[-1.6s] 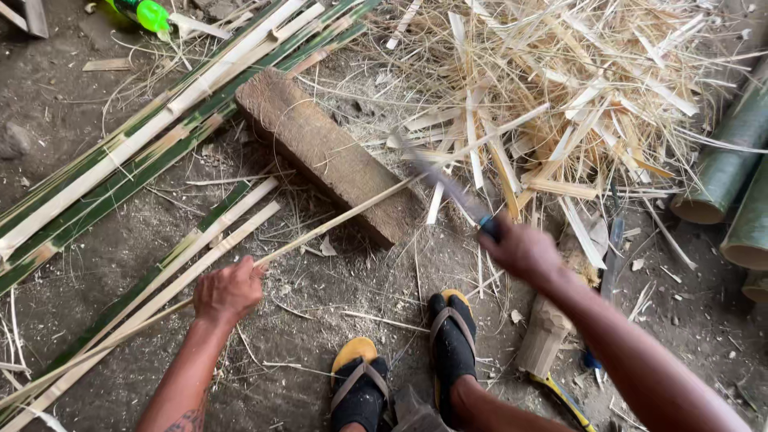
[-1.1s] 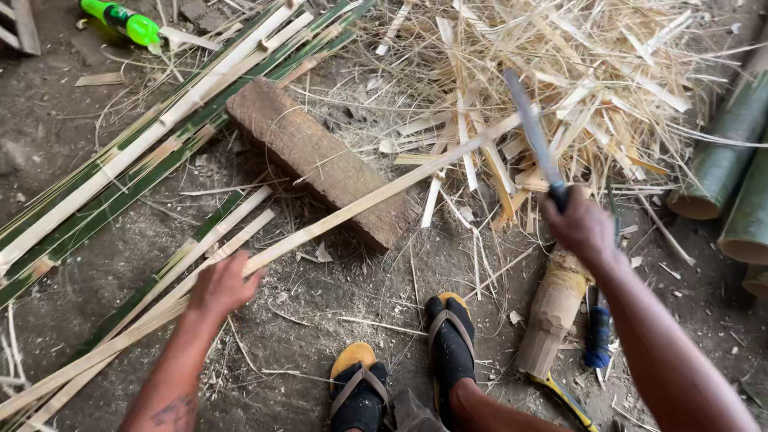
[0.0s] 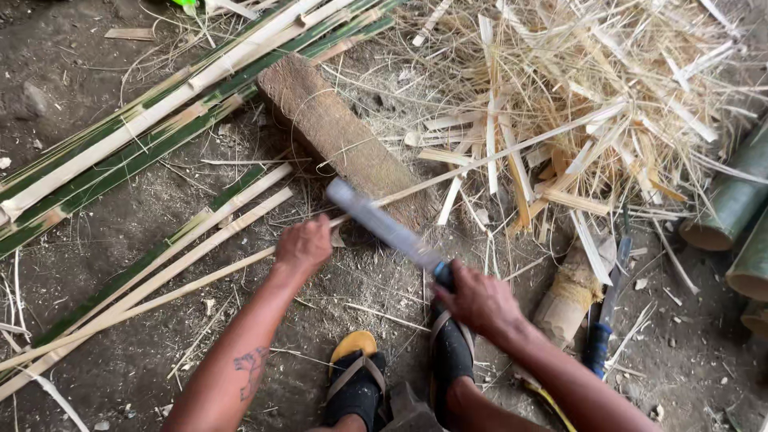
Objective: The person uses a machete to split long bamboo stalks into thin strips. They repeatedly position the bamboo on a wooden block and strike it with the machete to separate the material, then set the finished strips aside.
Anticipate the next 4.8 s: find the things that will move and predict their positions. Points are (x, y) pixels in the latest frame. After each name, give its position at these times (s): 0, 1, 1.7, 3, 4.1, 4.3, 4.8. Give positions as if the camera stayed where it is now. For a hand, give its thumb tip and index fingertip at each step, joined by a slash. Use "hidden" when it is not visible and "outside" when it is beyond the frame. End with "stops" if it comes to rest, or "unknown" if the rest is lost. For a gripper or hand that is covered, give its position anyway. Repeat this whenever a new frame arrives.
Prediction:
machete with dark handle: (394, 236) (374, 242) (392, 229) (432, 228) (454, 205) (545, 176) (501, 211)
thin pale bamboo strip: (318, 229) (327, 225) (299, 235) (283, 250) (249, 271) (225, 282) (155, 330)
left hand: (315, 225)/(311, 240) (323, 234)/(315, 243) (283, 250)/(271, 264) (312, 249)/(290, 262) (271, 263)/(266, 263) (256, 275)/(250, 269) (228, 287)/(217, 284)
right hand: (445, 274)/(466, 268) (428, 277)/(448, 270) (447, 268)/(467, 268) (483, 275)/(502, 273) (504, 255)/(521, 251) (544, 226)/(562, 231) (434, 225)/(437, 187)

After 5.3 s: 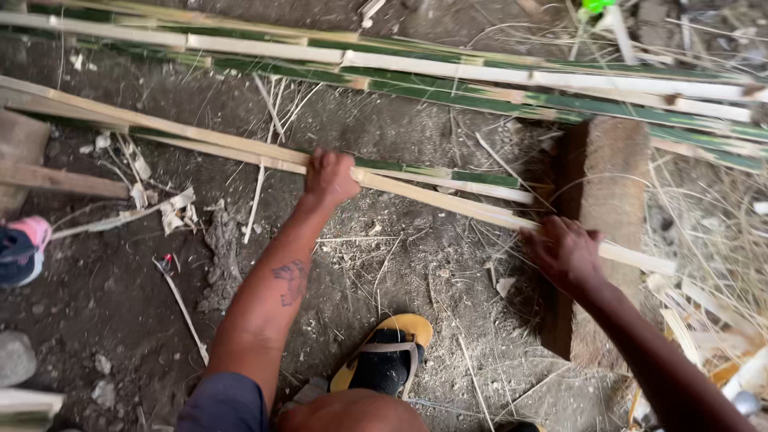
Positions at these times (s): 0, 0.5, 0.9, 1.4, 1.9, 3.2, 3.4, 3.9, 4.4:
machete with dark handle: (661, 425) (661, 425) (661, 425) (661, 425) (661, 425) (623, 399) (623, 403) (663, 357) (578, 339)
thin pale bamboo strip: (300, 160) (249, 134) (365, 152) stops
long wide bamboo strip with white face and green back: (348, 58) (348, 58) (348, 58) (395, 83) (488, 167) (524, 177) stops
left hand: (353, 170)/(350, 164) (314, 156)/(311, 118) (379, 117)/(385, 92) (410, 76)/(410, 74) (487, 166)/(491, 165) (626, 284)/(634, 239) (626, 273)/(621, 261) (536, 300)/(526, 297) (603, 326)/(607, 332)
right hand: (528, 230)/(547, 227) (420, 164)/(426, 150) (416, 155)/(425, 146) (422, 178)/(429, 176) (529, 247)/(534, 243) (566, 419)/outside (590, 419)/(588, 425) (565, 387)/(571, 398) (515, 382)/(524, 384)

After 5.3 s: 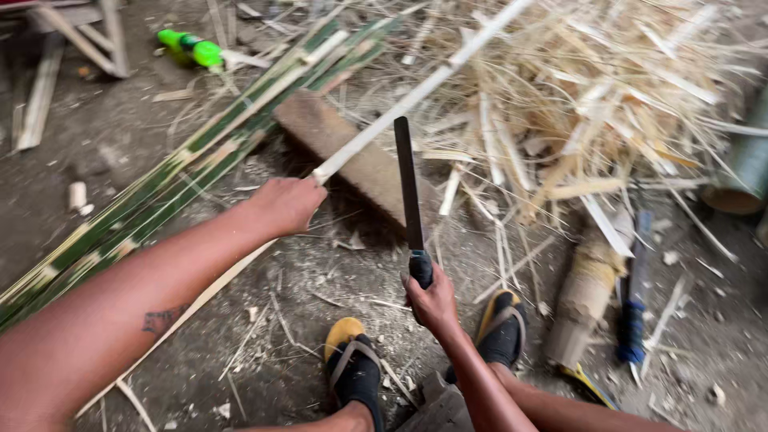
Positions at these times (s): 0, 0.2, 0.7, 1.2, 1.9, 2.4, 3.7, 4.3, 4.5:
machete with dark handle: (412, 210) (367, 235) (357, 234) (374, 219) (382, 211) (356, 238) (338, 214) (335, 207) (337, 193)
long wide bamboo strip with white face and green back: (322, 175) (315, 198) (283, 237) (336, 212) (393, 147) (393, 156) (409, 148) (416, 136) (413, 144)
left hand: (309, 217)/(314, 207) (286, 223)/(290, 211) (214, 261)/(214, 265) (279, 250)/(237, 211) (271, 214)/(244, 185) (255, 263)/(244, 264) (259, 215)/(255, 211) (379, 138)/(374, 125) (373, 144)/(369, 130)
right hand: (405, 278)/(413, 276) (370, 290)/(380, 290) (362, 299)/(374, 298) (368, 277)/(380, 279) (366, 288)/(381, 277) (354, 291)/(366, 278) (340, 242)/(346, 245) (369, 230)/(363, 235) (370, 221)/(361, 226)

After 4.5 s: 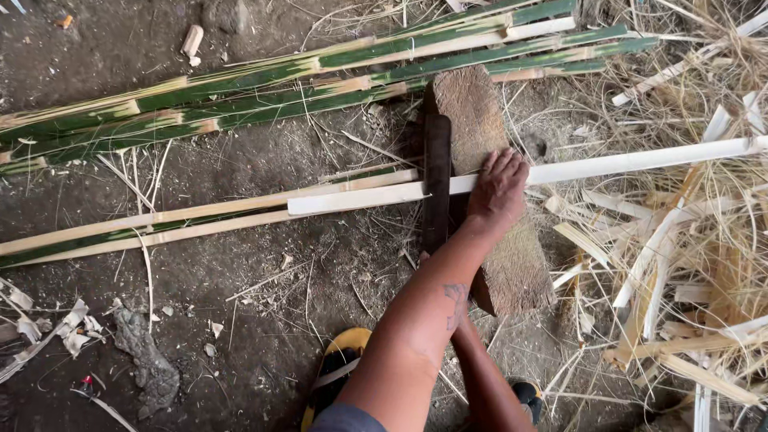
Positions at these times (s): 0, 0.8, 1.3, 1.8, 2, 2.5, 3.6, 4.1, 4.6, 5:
machete with dark handle: (436, 210) (401, 217) (313, 232) (359, 228) (448, 205) (455, 207) (331, 226) (361, 222) (412, 212) (450, 207)
right hand: (448, 263)/(437, 259) (371, 254)/(376, 254) (329, 275)/(333, 269) (366, 275)/(372, 267) (414, 263)/(417, 257) (437, 254)/(437, 252) (337, 266)/(342, 262) (349, 276)/(353, 276) (426, 275)/(423, 274) (444, 267)/(441, 267)

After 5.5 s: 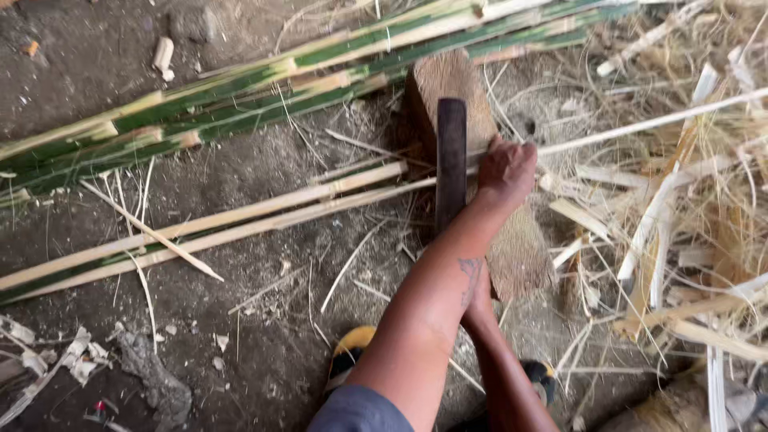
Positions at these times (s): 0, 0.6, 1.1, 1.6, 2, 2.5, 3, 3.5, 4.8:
machete with dark handle: (450, 194) (318, 227) (281, 242) (436, 185) (411, 188) (343, 213) (443, 178) (385, 174) (402, 168)
long wide bamboo strip with white face and green back: (564, 146) (561, 144) (562, 146) (558, 137) (553, 131) (552, 123) (551, 117) (555, 114) (560, 101)
left hand: (518, 148)/(520, 159) (521, 151)/(525, 159) (518, 151)/(521, 154) (520, 154)/(523, 148) (520, 153)/(520, 142) (513, 139)/(521, 112) (520, 136)/(520, 136) (523, 137)/(524, 136) (520, 118)/(519, 124)
right hand: (436, 250)/(436, 248) (334, 273)/(343, 266) (308, 286)/(317, 278) (438, 246)/(437, 241) (387, 247)/(389, 241) (362, 264)/(366, 262) (444, 244)/(438, 245) (397, 251)/(398, 247) (419, 234)/(421, 227)

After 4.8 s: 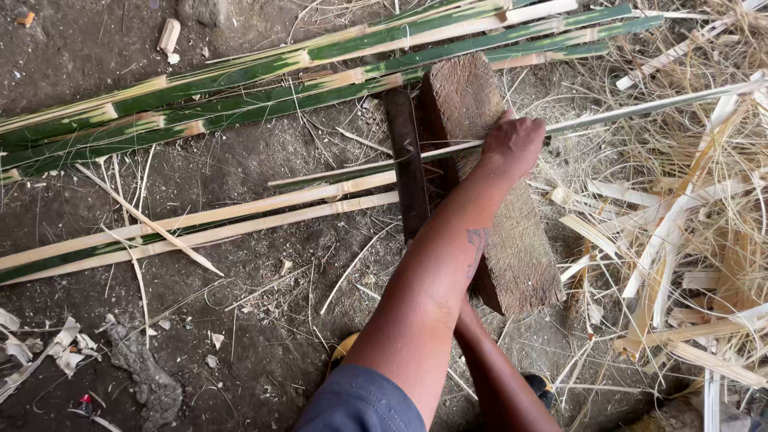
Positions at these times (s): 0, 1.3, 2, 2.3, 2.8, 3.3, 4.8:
machete with dark handle: (410, 182) (451, 263) (464, 353) (408, 349) (537, 305) (436, 309) (519, 278)
long wide bamboo strip with white face and green back: (570, 125) (626, 137) (737, 260) (731, 254) (669, 238) (674, 237) (715, 244)
left hand: (529, 139)/(528, 144) (470, 122)/(474, 107) (375, 314)/(375, 295) (373, 322)/(369, 314) (345, 322)/(341, 314) (349, 323)/(344, 313) (283, 294)/(277, 280)
right hand: (424, 251)/(426, 243) (429, 307)/(439, 311) outside/(505, 418) (471, 420)/(474, 396) (544, 392)/(551, 379) (469, 397)/(472, 381) (521, 374)/(545, 349)

